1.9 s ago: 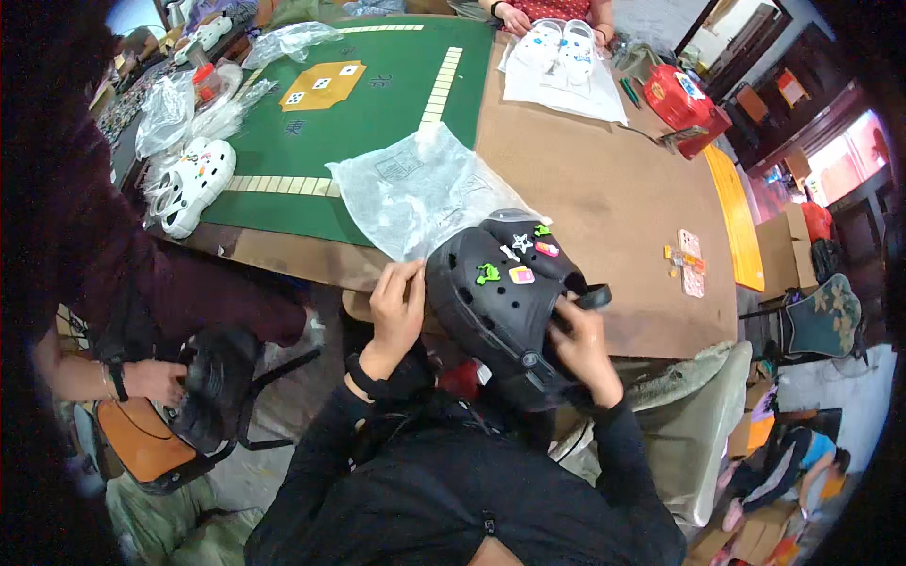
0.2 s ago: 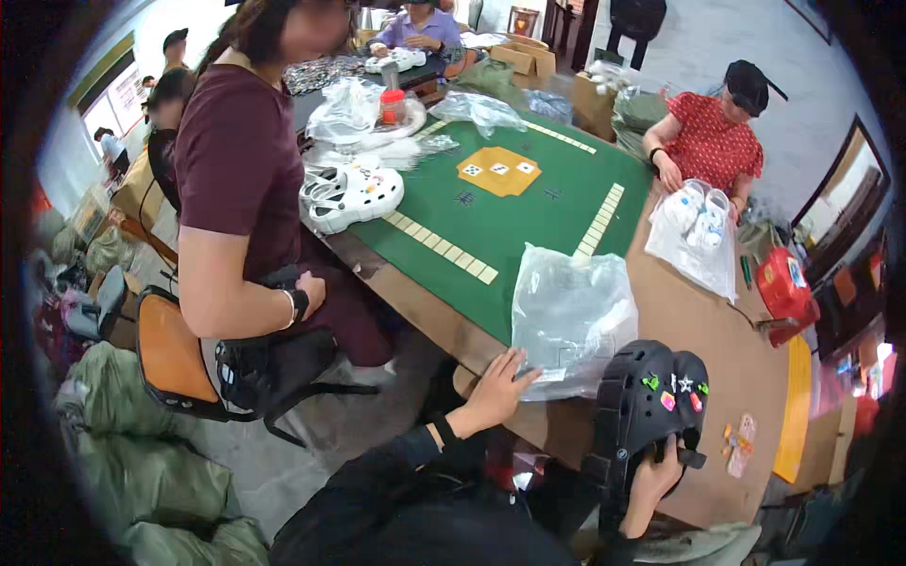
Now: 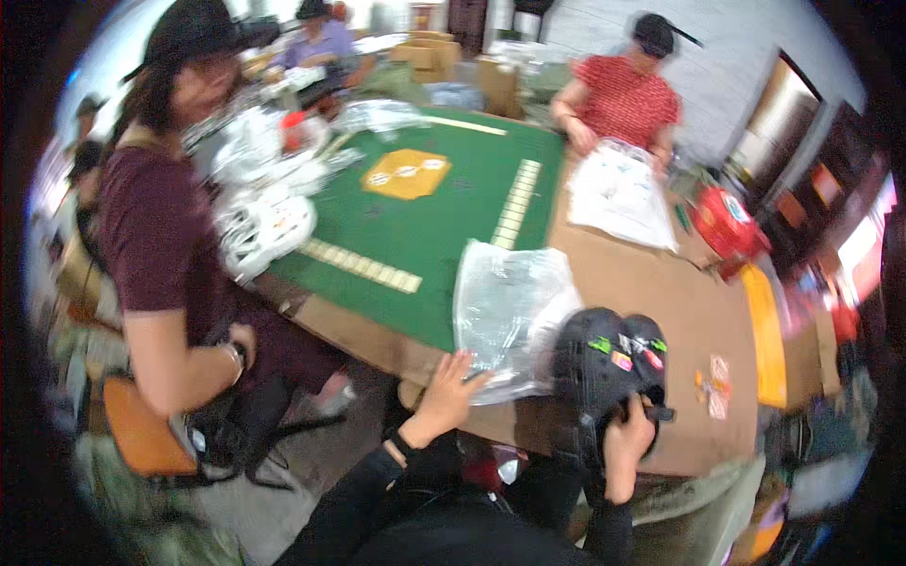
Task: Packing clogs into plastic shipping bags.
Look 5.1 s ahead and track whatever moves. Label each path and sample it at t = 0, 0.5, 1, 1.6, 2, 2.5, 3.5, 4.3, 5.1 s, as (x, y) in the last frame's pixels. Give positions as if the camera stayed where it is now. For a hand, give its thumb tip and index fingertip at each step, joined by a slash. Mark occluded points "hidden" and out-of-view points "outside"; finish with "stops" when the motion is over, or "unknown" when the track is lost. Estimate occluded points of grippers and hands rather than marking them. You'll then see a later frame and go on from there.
pair of black clogs with charms: (609, 379) (580, 388) (580, 388) (581, 389) (583, 381) (595, 385) (607, 404) (603, 390) (617, 388)
crinkled clear plastic bag: (379, 117) (379, 117) (379, 117) (379, 117) (379, 117) (379, 117) (384, 121) (521, 276) (514, 288)
left hand: (465, 394)/(490, 372) (456, 393)/(479, 371) (457, 389)/(472, 362) (475, 392)/(484, 361) (437, 298)/(439, 266) (380, 225)/(372, 199) (394, 159)/(387, 146) (439, 345)/(469, 340) (268, 183)/(256, 175)
right hand: (620, 414)/(630, 392) (580, 418)/(584, 395) (567, 419)/(576, 395) (573, 417)/(586, 395) (590, 414)/(595, 389) (611, 417)/(620, 388) (610, 417)/(628, 390) (615, 418)/(627, 390) (614, 427)/(632, 404)

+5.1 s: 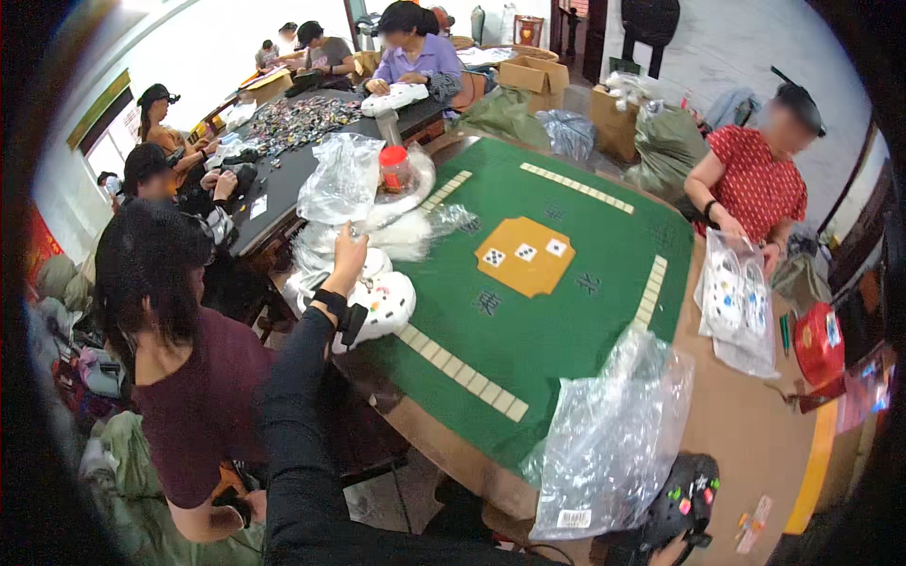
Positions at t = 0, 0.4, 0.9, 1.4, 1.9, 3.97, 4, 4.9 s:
pair of black clogs with charms: (677, 507) (685, 506) (659, 525) (648, 513) (658, 507) (694, 510) stops
frosted plastic bag with barcode label: (595, 460) (595, 460) (595, 460) (595, 460) (595, 460) (595, 460) (595, 460) (678, 401)
crinkled clear plastic bag: (623, 417) (623, 417) (623, 417) (623, 417) (623, 417) (623, 417) (623, 417) (529, 406)
plastic bag with white slipper-print liner: (341, 178) (343, 178) (355, 176) (737, 163) (746, 384) stops
left hand: (367, 237)/(352, 221) (379, 211)/(376, 199) (366, 194)/(355, 184) (702, 307)/(725, 266) (687, 384)/(704, 369) outside outside/(607, 551) (461, 473)/(482, 453)
right hand: (659, 540)/(683, 523) (668, 535)/(690, 515) (627, 563)/(646, 548) (613, 546)/(632, 526) (622, 537)/(636, 515) (693, 517)/(708, 498) (692, 521)/(702, 503) (723, 435)/(726, 420)

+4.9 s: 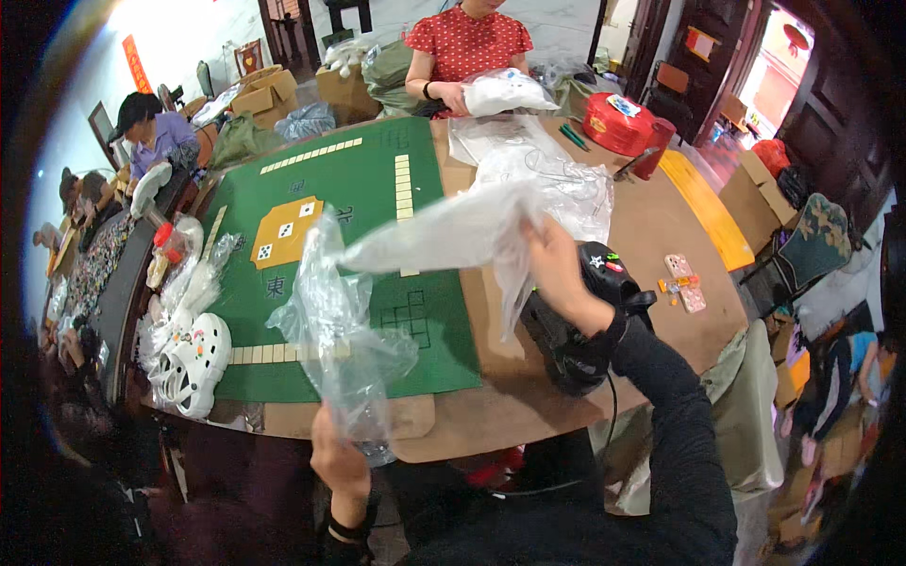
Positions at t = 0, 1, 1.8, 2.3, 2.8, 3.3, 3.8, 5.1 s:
frosted plastic bag with barcode label: (453, 238) (502, 141) stops
crinkled clear plastic bag: (340, 340) (326, 300) stops
plastic bag with white slipper-print liner: (552, 191) (552, 191) (533, 203) (437, 186) (431, 303) stops
left hand: (331, 433)/(328, 403) (426, 439)/(428, 421) (425, 436)/(427, 416) (422, 425)/(431, 400) (407, 429)/(415, 402) (438, 361)/(431, 340) (433, 386)/(435, 408) (422, 390)/(417, 403)
right hand: (525, 231)/(516, 217) (498, 166)/(491, 158) (499, 237)/(503, 222) (453, 212)/(438, 204) (521, 291)/(479, 297) (462, 454)/(448, 417) (461, 464)/(440, 440) (430, 432)/(424, 431)

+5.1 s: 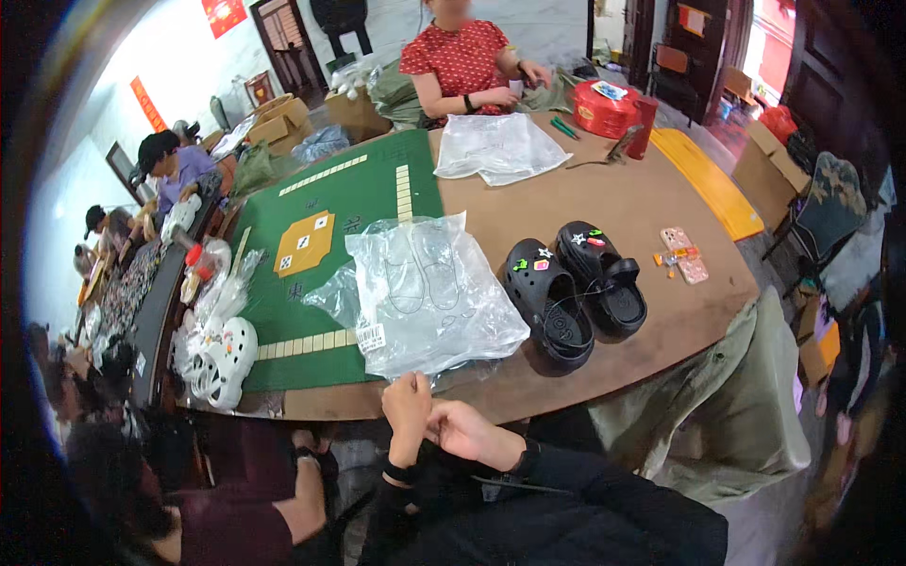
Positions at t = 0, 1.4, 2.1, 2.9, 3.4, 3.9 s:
left hand: (420, 372)/(417, 385) (417, 397)/(406, 401) (421, 394)/(411, 398) (463, 467)/(450, 465) (474, 465)/(460, 468) (458, 462)/(442, 465)
right hand: (425, 409)/(420, 408) (500, 156)/(499, 155) (455, 445)/(437, 428) (458, 486)/(469, 468) (477, 484)/(483, 467) (450, 492)/(458, 473)

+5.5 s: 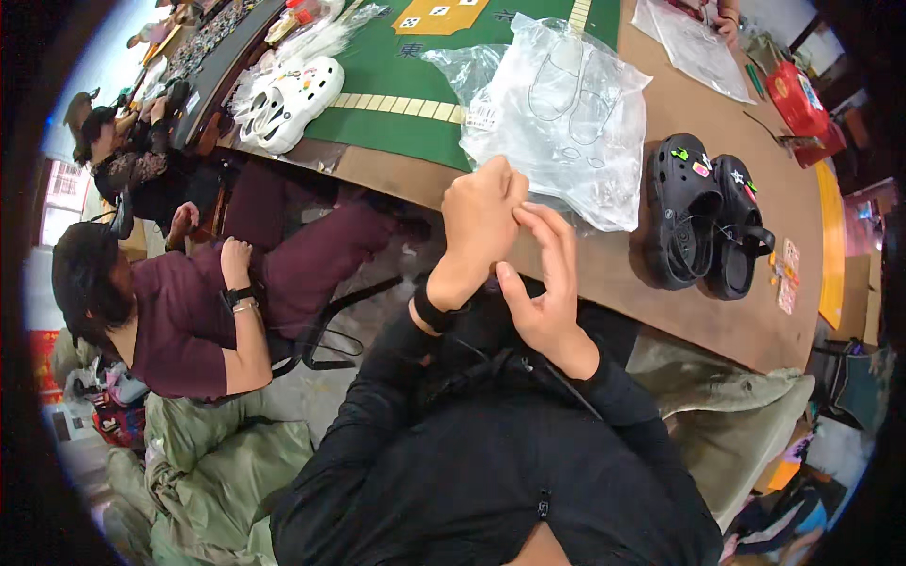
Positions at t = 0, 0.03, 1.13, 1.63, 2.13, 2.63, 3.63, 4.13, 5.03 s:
pair of black clogs with charms: (708, 216) (708, 216) (708, 216) (703, 217) (717, 229) (673, 296) (654, 260) (623, 265) (600, 285)
plastic bag with white slipper-print liner: (563, 120) (563, 120) (563, 120) (584, 116) (568, 132) (558, 123) (542, 101) (504, 106) (509, 113)
left hand: (514, 171)/(499, 191) (519, 173)/(503, 191) (501, 188)/(525, 152) (539, 178)/(550, 167) (529, 218)/(532, 213) (513, 194)/(541, 176) (562, 227)/(580, 201) (575, 209)/(592, 196) (534, 177)/(547, 166)
right hand: (500, 270)/(511, 230) (503, 265)/(514, 226) (700, 250)/(709, 238) (693, 220)/(705, 207) (727, 255)/(736, 230) (704, 344)/(706, 321) (669, 299)/(676, 268) (661, 314)/(654, 285) (644, 342)/(634, 322)

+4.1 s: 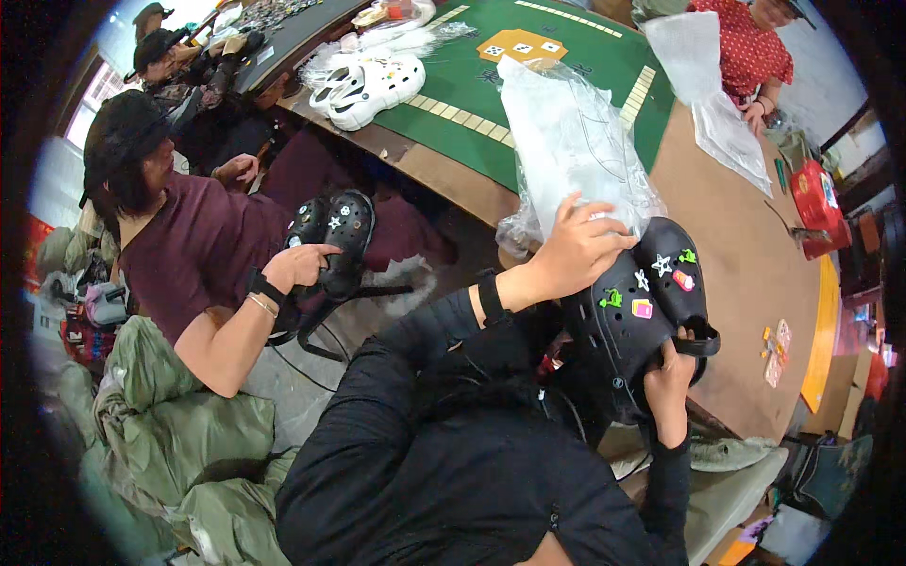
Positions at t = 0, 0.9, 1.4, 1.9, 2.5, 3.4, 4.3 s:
pair of black clogs with charms: (640, 311) (618, 323) (602, 330) (624, 313) (639, 305) (645, 302) (629, 301)
plastic bag with white slipper-print liner: (573, 149) (576, 156) (616, 172) (640, 187) (626, 172) (608, 166) (613, 178)
left hand: (615, 250)/(632, 241) (586, 216)/(600, 208) (595, 228)/(615, 221) (573, 242)/(596, 226) (588, 236)/(588, 239) (589, 258)/(597, 229) (577, 267)/(598, 241)
right hand: (663, 362)/(662, 334) (644, 384)/(640, 363) (634, 368)/(630, 353) (643, 350)/(648, 327) (651, 343)/(662, 321) (649, 338)/(664, 310) (638, 336)/(648, 310)

